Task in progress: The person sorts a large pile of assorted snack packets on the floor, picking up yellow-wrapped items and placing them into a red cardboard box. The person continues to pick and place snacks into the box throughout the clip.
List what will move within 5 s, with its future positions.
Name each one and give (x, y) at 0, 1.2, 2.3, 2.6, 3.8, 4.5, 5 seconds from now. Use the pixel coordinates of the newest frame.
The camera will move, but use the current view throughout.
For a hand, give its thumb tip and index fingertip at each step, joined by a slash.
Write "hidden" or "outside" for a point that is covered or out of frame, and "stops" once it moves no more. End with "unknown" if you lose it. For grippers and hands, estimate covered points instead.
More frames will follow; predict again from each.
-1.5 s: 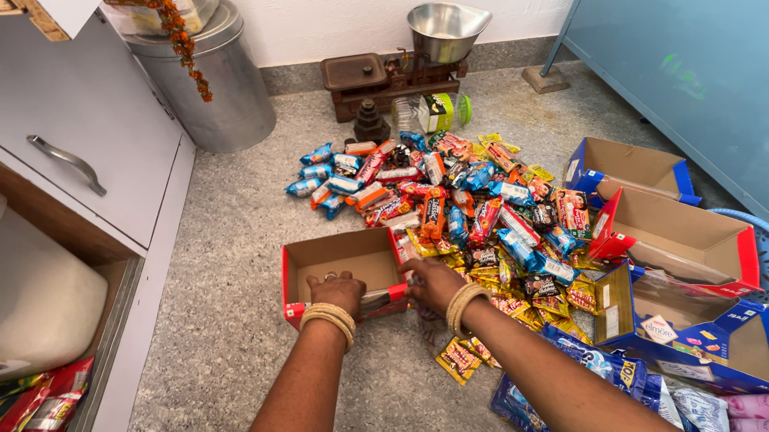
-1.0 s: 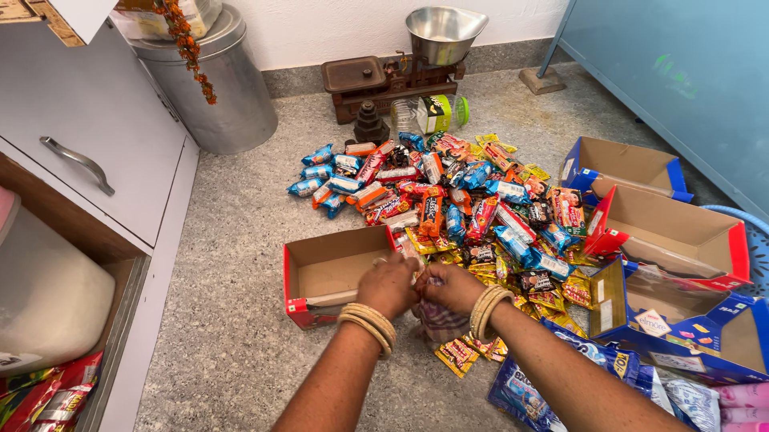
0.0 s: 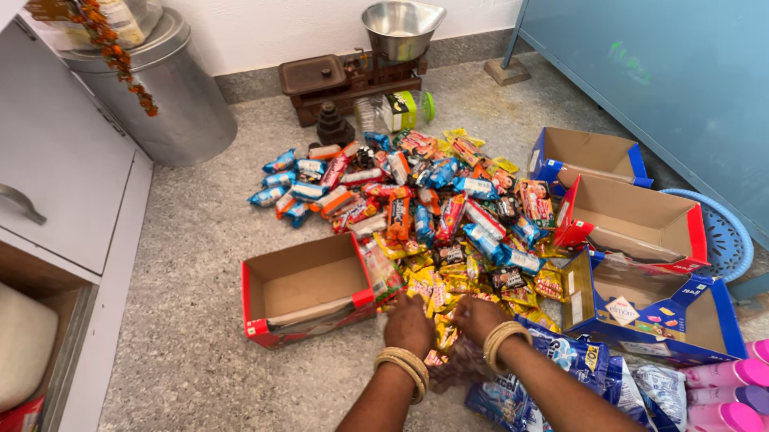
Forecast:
purple checked cloth: (454, 366) hidden hidden hidden (403, 396) (403, 396) (351, 296)
yellow snack packet: (429, 298) (415, 245) (394, 256) (405, 262) (382, 255) (368, 277) (345, 263)
left hand: (426, 321)/(418, 306) (421, 253)/(441, 241) (393, 256)/(408, 258) (393, 252)/(396, 251) (386, 264)/(385, 265) (365, 265)/(366, 266) (342, 279)/(344, 272)
right hand: (455, 322)/(462, 318) (440, 236)/(434, 225) (408, 261)/(406, 270) (420, 255)/(414, 263) (393, 265)/(376, 256) (403, 288)/(406, 307) (378, 291)/(373, 282)

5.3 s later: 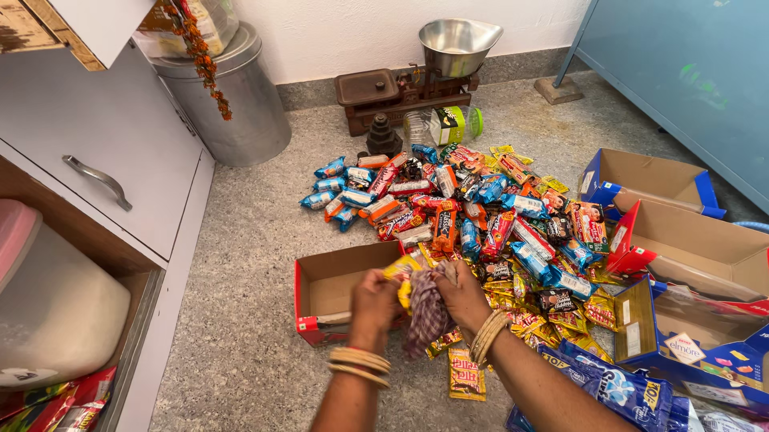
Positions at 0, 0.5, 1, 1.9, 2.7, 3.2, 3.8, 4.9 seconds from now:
purple checked cloth: (428, 308) (377, 318) (359, 305) (349, 306) (366, 314) (500, 328) (500, 364) (480, 297)
yellow snack packet: (406, 270) (322, 280) (312, 279) (313, 280) (334, 292) (355, 304) stops
left hand: (398, 279)/(396, 279) (323, 277)/(322, 275) (323, 286)/(323, 285) (301, 271)/(309, 254) (342, 270)/(337, 242) (456, 282)/(455, 264) (464, 331)/(455, 328) (426, 224)/(422, 222)
right hand: (433, 275)/(440, 275) (357, 291)/(347, 280) (348, 296)/(352, 294) (341, 293)/(346, 283) (349, 281)/(340, 268) (454, 290)/(452, 292) (476, 321)/(478, 310) (443, 251)/(440, 241)

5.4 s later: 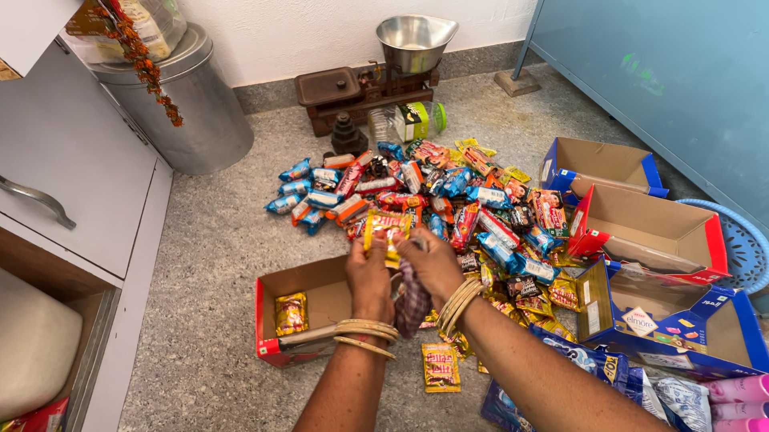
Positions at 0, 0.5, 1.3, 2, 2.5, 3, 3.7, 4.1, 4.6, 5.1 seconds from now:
red cardboard box: (317, 310) (317, 310) (317, 310) (346, 324) (359, 315) (344, 320) stops
purple checked cloth: (411, 300) (429, 289) (403, 294) (451, 335) (454, 349) (426, 334) (409, 337) (416, 325) (426, 309) (420, 316)
yellow snack packet: (387, 233) (374, 239) (365, 241) (389, 282) (412, 279) (385, 280) (361, 298) (365, 315) (355, 323) (348, 319)
left hand: (380, 235)/(386, 236) (366, 232)/(364, 231) (354, 230)/(357, 236) (385, 273)/(389, 270) (408, 272)/(411, 268) (375, 272)/(381, 274) (343, 299)/(330, 294) (345, 330)/(349, 316) (343, 334)/(335, 306) (326, 317)/(326, 305)
right hand: (399, 238)/(398, 241) (390, 242)/(390, 246) (375, 240)/(373, 250) (398, 294)/(407, 290) (409, 302)/(427, 306) (394, 292)/(403, 292) (376, 298)/(381, 293) (375, 301)/(377, 293) (362, 303)/(363, 298) (362, 329)/(352, 320)

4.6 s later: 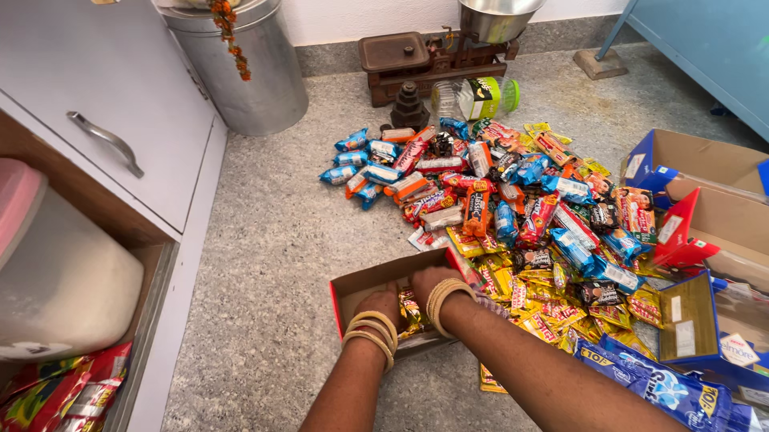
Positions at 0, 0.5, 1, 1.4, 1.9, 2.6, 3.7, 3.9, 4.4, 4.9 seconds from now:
purple checked cloth: (490, 307) (480, 313) (462, 312) (457, 313) (484, 321) (557, 378) (545, 366) (547, 381) (537, 349) (555, 233)
yellow snack packet: (410, 311) (401, 305) (371, 309) (379, 311) stops
yellow snack packet: (490, 378) (490, 378) (490, 378) (490, 378) (490, 378) (520, 373) outside outside (518, 329) (512, 296)
left hand: (399, 321)/(391, 290) (381, 301)/(380, 288) (339, 286)/(336, 273) (359, 295)/(360, 296) (428, 292)/(422, 282) (513, 371)/(507, 341) outside/(534, 426) outside (534, 341)/(520, 315) (526, 235)/(536, 215)
right hand: (421, 292)/(421, 286) (417, 317)/(405, 307) (399, 334)/(380, 316) (392, 335)/(372, 310) (428, 282)/(425, 275) (532, 342)/(526, 317) (527, 329)/(524, 304) (528, 346)/(522, 320) (530, 304)/(527, 288) (557, 227)/(551, 203)

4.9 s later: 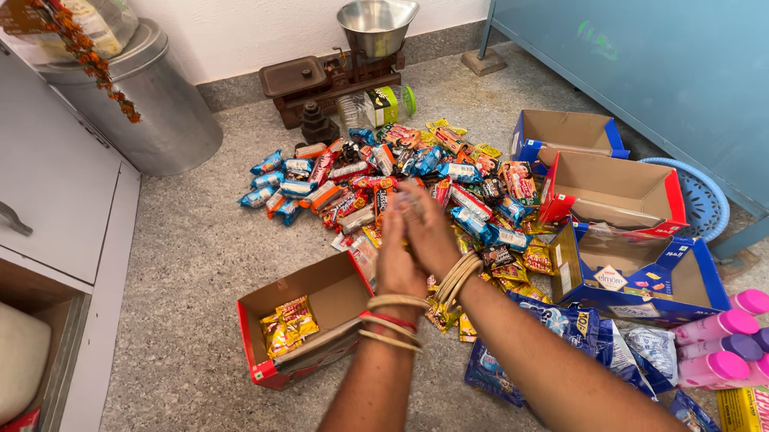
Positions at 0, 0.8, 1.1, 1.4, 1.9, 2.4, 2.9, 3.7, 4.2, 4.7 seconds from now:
red cardboard box: (309, 318) (309, 318) (309, 318) (309, 318) (313, 318) (321, 298) (335, 269) (320, 275) stops
purple checked cloth: (406, 210) (391, 264) (389, 258) (379, 273) (387, 300) hidden hidden hidden (390, 252) (390, 251)
yellow snack packet: (402, 274) (362, 215) (365, 216) (350, 222) (326, 275) (342, 279) (357, 246) (346, 252) (339, 264) (332, 275)
left hand: (390, 217)/(399, 199) (357, 208)/(350, 198) (359, 207)/(359, 210) (344, 216)/(347, 220) (316, 260)/(318, 265) (334, 265)/(334, 271) (348, 237)/(350, 243) (343, 243)/(344, 246) (322, 255)/(323, 255) (315, 276)/(313, 273)
right hand: (404, 204)/(400, 185) (370, 212)/(369, 207) (372, 205)/(374, 210) (363, 222)/(365, 221) (351, 266)/(365, 263) (376, 275)/(377, 260) (389, 243)/(391, 231) (348, 231)/(353, 219) (332, 266)/(332, 262) (347, 279)/(340, 271)

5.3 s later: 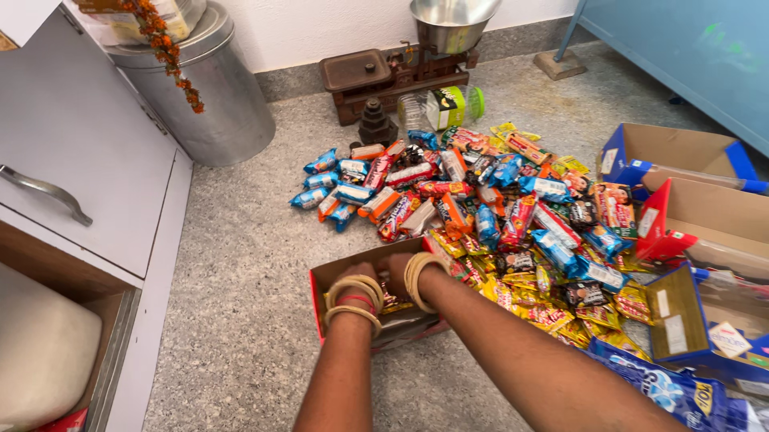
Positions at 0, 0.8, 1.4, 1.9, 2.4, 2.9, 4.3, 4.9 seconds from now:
purple checked cloth: (461, 275) (567, 326) (573, 326) (551, 243) (509, 225) (523, 305) hidden (490, 289)
yellow snack packet: (392, 294) (410, 291) (410, 291) (410, 291) (410, 291) (410, 291) (410, 291) hidden
yellow snack packet: hidden (522, 288) (532, 285) (515, 269) (494, 248) (505, 250) (456, 223) (450, 222)
left hand: (372, 283)/(369, 280) (524, 313)/(511, 296) (522, 268)/(515, 269) (527, 266)/(549, 254) (490, 248)/(516, 235) (501, 234)/(492, 231) (463, 219)/(472, 211) (442, 212)/(434, 214)
right hand: (387, 290)/(373, 275) (539, 288)/(536, 275) (552, 276)/(556, 272) (542, 247)/(552, 214) (516, 240)/(511, 215) (519, 244)/(500, 233) (488, 236)/(474, 211) (473, 228)/(470, 222)

